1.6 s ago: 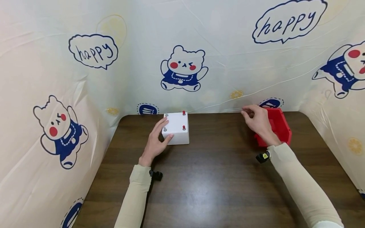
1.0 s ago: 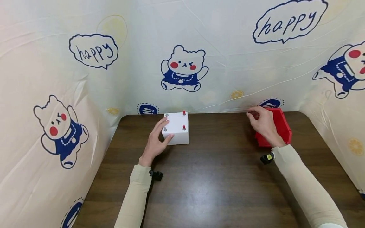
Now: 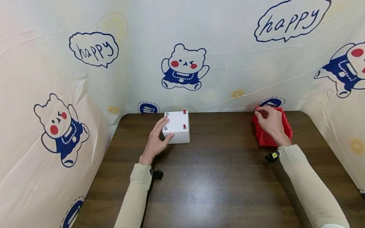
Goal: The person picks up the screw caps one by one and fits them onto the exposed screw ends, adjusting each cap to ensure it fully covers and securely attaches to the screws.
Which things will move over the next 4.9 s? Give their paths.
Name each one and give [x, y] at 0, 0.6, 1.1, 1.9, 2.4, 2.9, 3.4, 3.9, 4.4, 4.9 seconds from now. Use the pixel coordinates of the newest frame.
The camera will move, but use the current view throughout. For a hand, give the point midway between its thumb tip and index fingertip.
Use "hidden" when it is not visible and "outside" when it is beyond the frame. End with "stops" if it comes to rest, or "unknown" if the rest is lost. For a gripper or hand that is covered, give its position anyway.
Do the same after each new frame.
right hand: [252, 111] [256, 112] [259, 113] [262, 116] [263, 119] [263, 122] [263, 123] [263, 123] [261, 121] [260, 116]

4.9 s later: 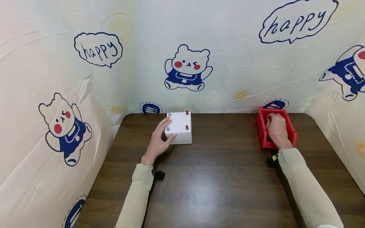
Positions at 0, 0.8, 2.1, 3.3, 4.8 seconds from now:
small red screw cap: hidden hidden [266, 113] [259, 114] [252, 114]
right hand: [264, 118] [263, 117] [262, 112] [256, 113] [247, 114]

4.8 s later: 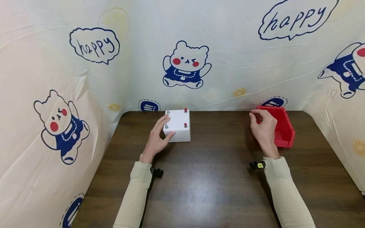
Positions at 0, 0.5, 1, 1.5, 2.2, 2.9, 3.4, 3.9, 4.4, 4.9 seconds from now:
small red screw cap: [251, 112] [248, 112] [244, 114] [240, 115] [238, 115] [234, 117] [231, 118] [225, 119] [219, 119] [213, 118]
right hand: [246, 112] [244, 112] [239, 114] [235, 115] [233, 116] [229, 118] [226, 119] [220, 120] [214, 120] [208, 120]

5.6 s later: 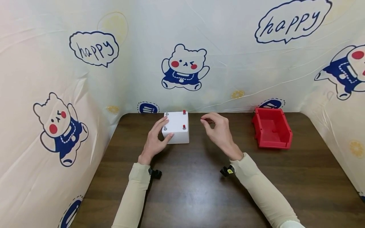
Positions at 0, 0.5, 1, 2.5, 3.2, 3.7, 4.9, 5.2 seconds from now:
small red screw cap: [201, 118] [196, 118] [193, 118] [182, 118] [179, 119] [177, 118] [170, 120] [168, 120]
right hand: [196, 120] [191, 119] [187, 119] [176, 119] [174, 120] [171, 119] [164, 121] [163, 121]

